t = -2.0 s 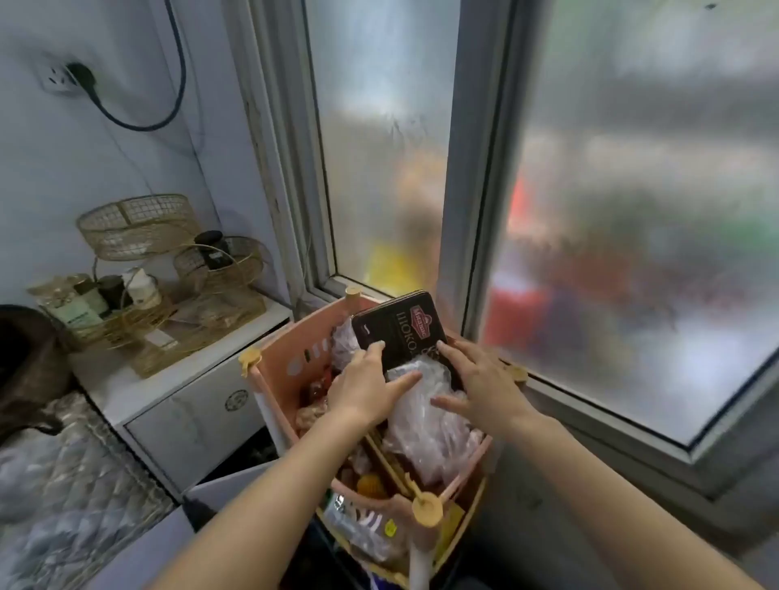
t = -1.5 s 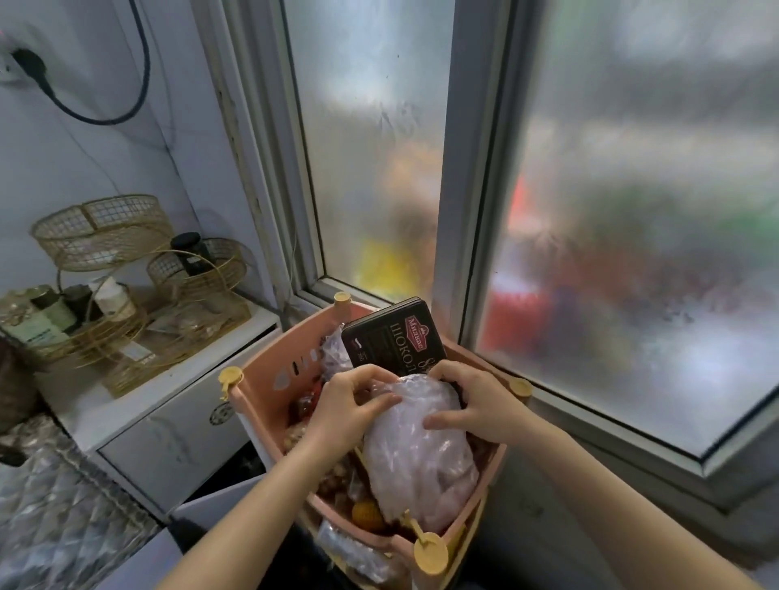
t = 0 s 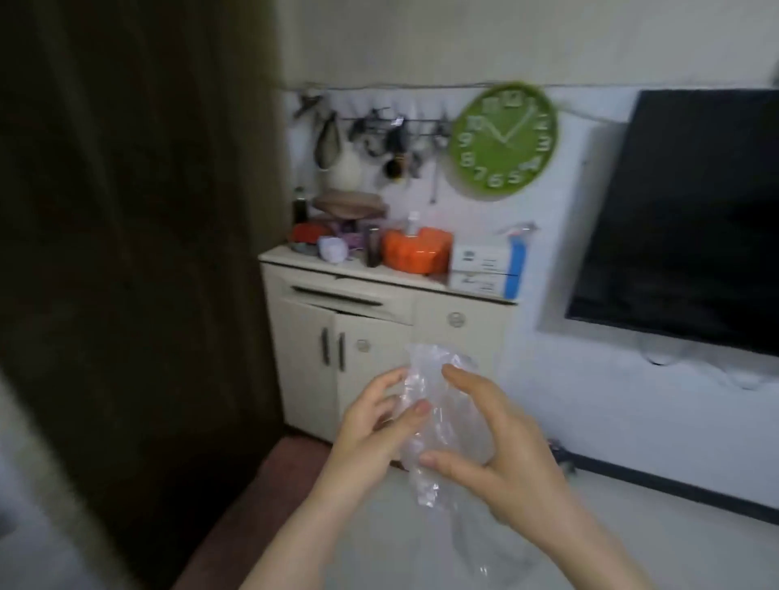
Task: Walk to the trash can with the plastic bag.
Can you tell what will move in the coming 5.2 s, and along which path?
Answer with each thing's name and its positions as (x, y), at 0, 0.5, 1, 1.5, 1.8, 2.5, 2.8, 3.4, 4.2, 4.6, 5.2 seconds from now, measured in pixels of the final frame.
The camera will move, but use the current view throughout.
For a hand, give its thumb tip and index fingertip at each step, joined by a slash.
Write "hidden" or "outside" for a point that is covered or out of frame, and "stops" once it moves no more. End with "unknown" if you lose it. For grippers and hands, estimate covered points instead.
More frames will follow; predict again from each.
clear plastic bag: (448, 444) (700, 385) outside outside outside outside outside outside outside outside outside
left hand: (432, 407)/(420, 368) (711, 359)/(699, 329) outside outside outside outside outside outside outside outside outside
right hand: (416, 462)/(439, 365) (714, 353)/(715, 345) outside outside outside outside outside outside outside outside outside

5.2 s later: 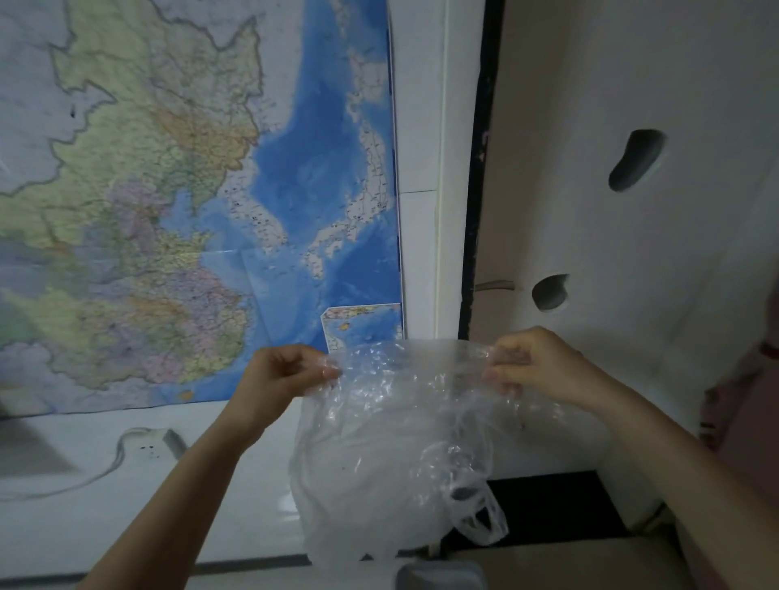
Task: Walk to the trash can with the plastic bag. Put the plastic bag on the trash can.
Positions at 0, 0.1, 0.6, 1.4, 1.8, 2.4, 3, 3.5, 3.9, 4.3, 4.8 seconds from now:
clear plastic bag: (402, 444) (400, 457) (396, 450) (436, 443) (445, 517) outside outside outside outside outside outside
left hand: (338, 373)/(336, 371) (346, 371)/(349, 369) (370, 400)/(370, 368) (311, 425)/(302, 420) (340, 452)/(350, 444) (379, 523)/(380, 537) (399, 585)/(382, 575) (410, 572)/(402, 566) outside/(414, 577) outside/(400, 588) outside/(411, 581)
right hand: (478, 378)/(487, 379) (487, 411)/(492, 390) (415, 360)/(414, 350) (502, 325)/(501, 333) (522, 391)/(525, 402) (469, 540)/(492, 514) (473, 576)/(478, 553) (463, 587)/(468, 564) outside/(461, 566) outside/(467, 582) (468, 587)/(471, 565)

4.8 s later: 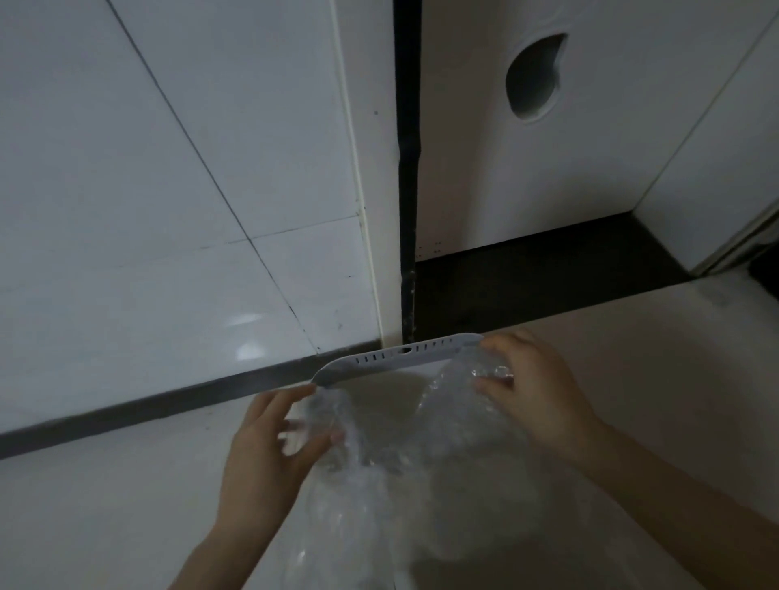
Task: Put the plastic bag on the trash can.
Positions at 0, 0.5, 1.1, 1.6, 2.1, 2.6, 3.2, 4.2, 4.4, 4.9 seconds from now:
clear plastic bag: (408, 462) (400, 455) (403, 438) (400, 433) (409, 431) (398, 430) (397, 420) (404, 383) (405, 387) (444, 384)
left hand: (344, 438)/(325, 389) (309, 438)/(282, 378) (320, 440)/(319, 391) (316, 409)/(312, 381) (311, 474)/(311, 439) (272, 420)/(263, 401) (312, 397)/(314, 384) (305, 379)/(312, 380) (300, 386)/(308, 382) (483, 339)/(494, 332)
right hand: (471, 373)/(473, 332) (490, 393)/(493, 332) (486, 388)/(491, 341) (469, 387)/(476, 347) (500, 467)/(494, 403) (483, 421)/(479, 381) (459, 391)/(462, 393) (469, 328)/(469, 335) (482, 320)/(477, 337) (517, 348)/(539, 314)

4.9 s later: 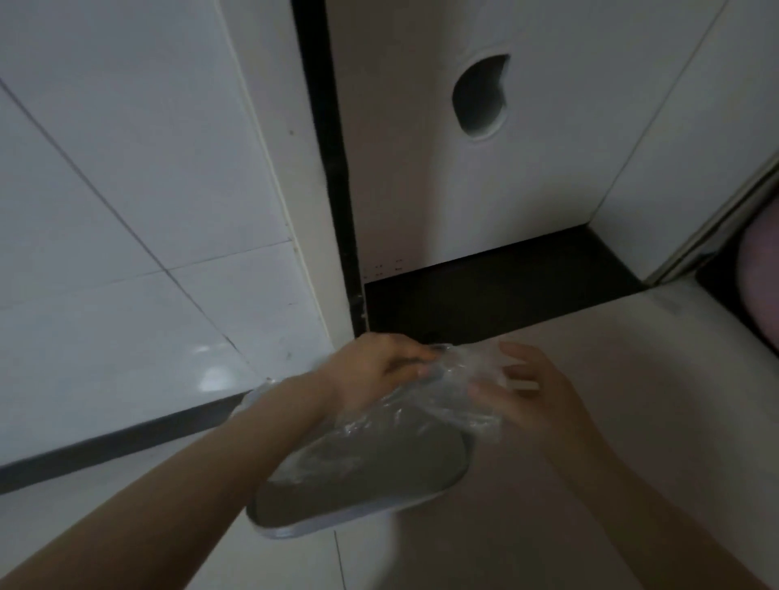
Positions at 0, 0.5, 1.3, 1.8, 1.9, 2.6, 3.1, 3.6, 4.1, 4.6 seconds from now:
clear plastic bag: (389, 420) (378, 445) (363, 435) (348, 459) (343, 458) (320, 478) (330, 454) (307, 467) (325, 460) (359, 454)
left hand: (430, 368)/(444, 358) (440, 396)/(445, 356) (379, 516)/(377, 468) (288, 550)/(294, 508) (281, 536)/(282, 502) (194, 530)/(180, 497) (187, 511)/(205, 506) (168, 489)/(154, 473) (277, 554)/(271, 393) (296, 562)/(269, 391)
right hand: (463, 379)/(487, 339) (493, 427)/(503, 435) (465, 480)/(472, 454) (466, 507)/(472, 510) (462, 509)/(465, 511) (383, 535)/(390, 514) (266, 538)/(267, 508) (261, 569)/(267, 488) (374, 537)/(314, 387) (452, 502)/(410, 343)

